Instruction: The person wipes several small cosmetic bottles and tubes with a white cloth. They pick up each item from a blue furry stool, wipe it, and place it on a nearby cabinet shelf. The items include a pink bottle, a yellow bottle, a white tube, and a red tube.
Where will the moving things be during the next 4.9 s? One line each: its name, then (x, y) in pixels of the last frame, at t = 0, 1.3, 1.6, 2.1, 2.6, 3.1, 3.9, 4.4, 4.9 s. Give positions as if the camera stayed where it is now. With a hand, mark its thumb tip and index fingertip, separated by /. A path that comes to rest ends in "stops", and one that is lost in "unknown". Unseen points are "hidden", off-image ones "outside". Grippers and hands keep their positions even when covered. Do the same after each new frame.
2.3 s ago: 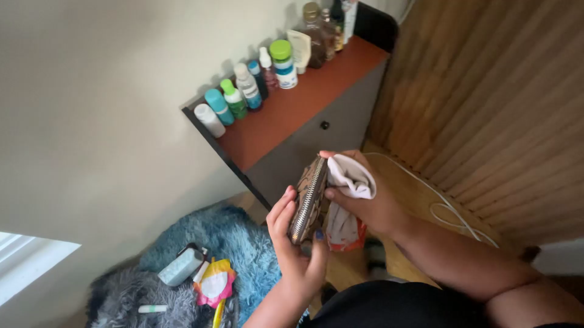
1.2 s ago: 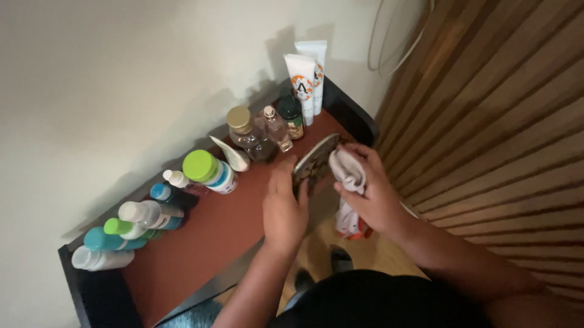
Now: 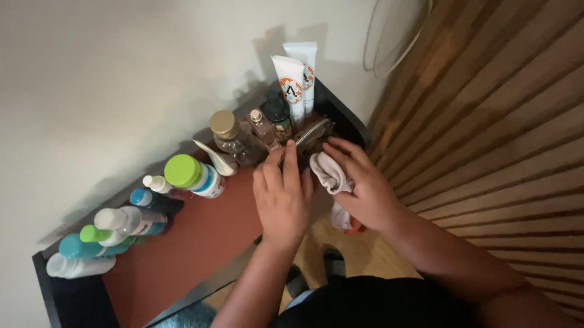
brown patterned zipper pouch: (312, 138) outside hidden hidden hidden hidden hidden hidden hidden
white cloth with orange trim: (336, 184) outside outside outside outside outside outside outside outside
left hand: (304, 172)/(290, 143) outside outside outside outside outside outside outside outside
right hand: (333, 189)/(325, 147) outside outside outside outside outside outside outside outside

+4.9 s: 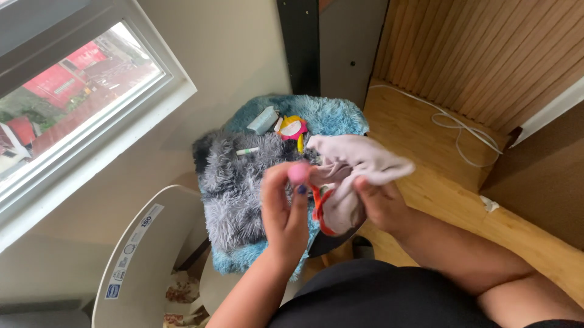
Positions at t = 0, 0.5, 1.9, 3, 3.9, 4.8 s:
white cloth with orange trim: (351, 178) (347, 207) (348, 228) (336, 217) (361, 203) (481, 75)
small pink-capped bottle: (300, 173) (321, 203) (320, 222) hidden (332, 195) (469, 56)
left hand: (303, 186)/(301, 169) (308, 197)/(323, 189) (307, 211)/(327, 217) (318, 214)/(312, 204) (337, 202)/(327, 181) (464, 70)/(463, 49)
right hand: (333, 196)/(318, 166) (326, 200)/(314, 192) (329, 221)/(313, 189) (320, 216)/(315, 201) (345, 193)/(342, 181) (470, 69)/(475, 41)

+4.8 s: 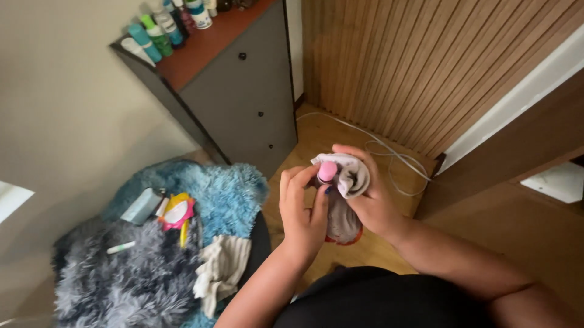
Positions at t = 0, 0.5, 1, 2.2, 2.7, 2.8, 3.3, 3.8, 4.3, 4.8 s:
white cloth with orange trim: (345, 193) (335, 139) (279, 64) (225, 88) (190, 84) (189, 82) (190, 83) (189, 83) (209, 81) (247, 77)
small pink-capped bottle: (327, 173) (321, 106) (260, 36) (166, 59) (165, 66) (164, 63) (165, 66) (163, 67) (158, 60) (158, 60)
left hand: (327, 185)/(318, 167) (321, 128)/(312, 110) (273, 72)/(261, 55) (212, 86)/(178, 76) (215, 82)/(176, 73) (215, 82)/(177, 72) (215, 79)/(174, 72) (219, 84)/(179, 76) (216, 87)/(183, 73) (259, 88)/(242, 78)
right hand: (335, 183)/(338, 151) (323, 147)/(316, 107) (283, 79)/(263, 44) (183, 82)/(180, 76) (187, 84)/(185, 80) (185, 83)/(182, 76) (187, 86)/(182, 78) (187, 87)/(180, 80) (185, 76)/(180, 61) (240, 60)/(232, 53)

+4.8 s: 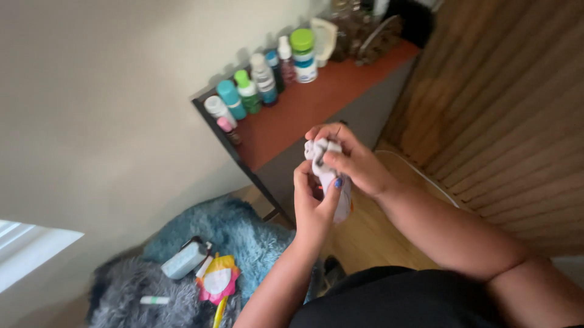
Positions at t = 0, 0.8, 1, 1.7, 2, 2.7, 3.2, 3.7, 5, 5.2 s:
white cloth with orange trim: (328, 171) outside outside outside outside outside outside outside outside outside
yellow tube: (220, 313) (220, 313) (220, 313) (220, 313) (220, 313) (220, 313) (220, 313) (235, 279) (199, 319) outside
left hand: (337, 183)/(319, 162) outside outside outside outside outside outside/(212, 319) (237, 297)/(241, 288) (200, 309)/(195, 294) outside
right hand: (328, 158)/(318, 141) outside outside outside outside outside outside outside outside outside

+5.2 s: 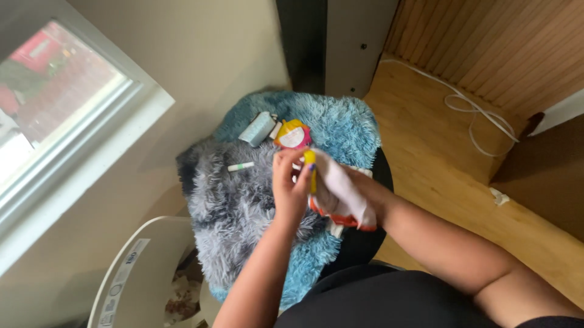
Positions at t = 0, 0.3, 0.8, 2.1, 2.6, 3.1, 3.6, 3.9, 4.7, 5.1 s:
white cloth with orange trim: (341, 191) (328, 227) (329, 255) outside outside (583, 266) (579, 269) (559, 266) outside outside
yellow tube: (311, 171) (300, 201) (267, 322) outside outside outside outside outside outside outside
left hand: (310, 168)/(306, 153) (305, 197)/(297, 181) (293, 269)/(290, 244) (564, 258)/(553, 220) (483, 233)/(517, 241) (528, 253)/(542, 230) (521, 246)/(531, 211) (527, 260)/(535, 244) (525, 274)/(526, 230) (524, 278)/(547, 242)
right hand: (319, 164)/(307, 165) (321, 207)/(306, 190) (297, 236)/(284, 222) outside outside/(563, 236) outside/(580, 256) (574, 272)/(559, 233) (566, 253)/(534, 210) outside/(561, 244) outside/(572, 275)

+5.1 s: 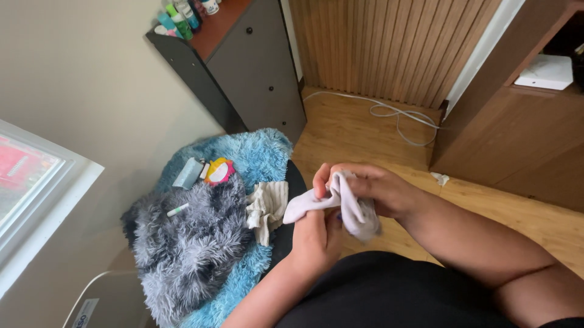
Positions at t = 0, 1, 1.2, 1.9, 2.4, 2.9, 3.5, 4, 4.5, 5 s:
white cloth with orange trim: (341, 206) (342, 214) (345, 231) (341, 229) (338, 229) (344, 225) (417, 161) (395, 125) (295, 71) (259, 54)
yellow tube: (328, 191) (307, 187) (313, 195) (305, 194) (303, 193) (308, 190) (400, 145) (380, 108) (282, 65) (239, 38)
left hand: (338, 214)/(340, 185) (320, 197)/(318, 180) (303, 195)/(310, 173) (301, 196)/(310, 180) (296, 195)/(309, 180) (304, 192)/(310, 177) (407, 151)/(394, 133) (383, 117)/(371, 99) (291, 79)/(272, 62) (262, 79)/(236, 70)
right hand: (353, 178)/(330, 198) (333, 204)/(310, 181) (346, 202)/(324, 190) (338, 210)/(320, 189) (337, 211)/(318, 190) (345, 189)/(322, 185) (401, 154)/(396, 135) (381, 117)/(370, 95) (283, 75)/(279, 57) (243, 45)/(239, 41)

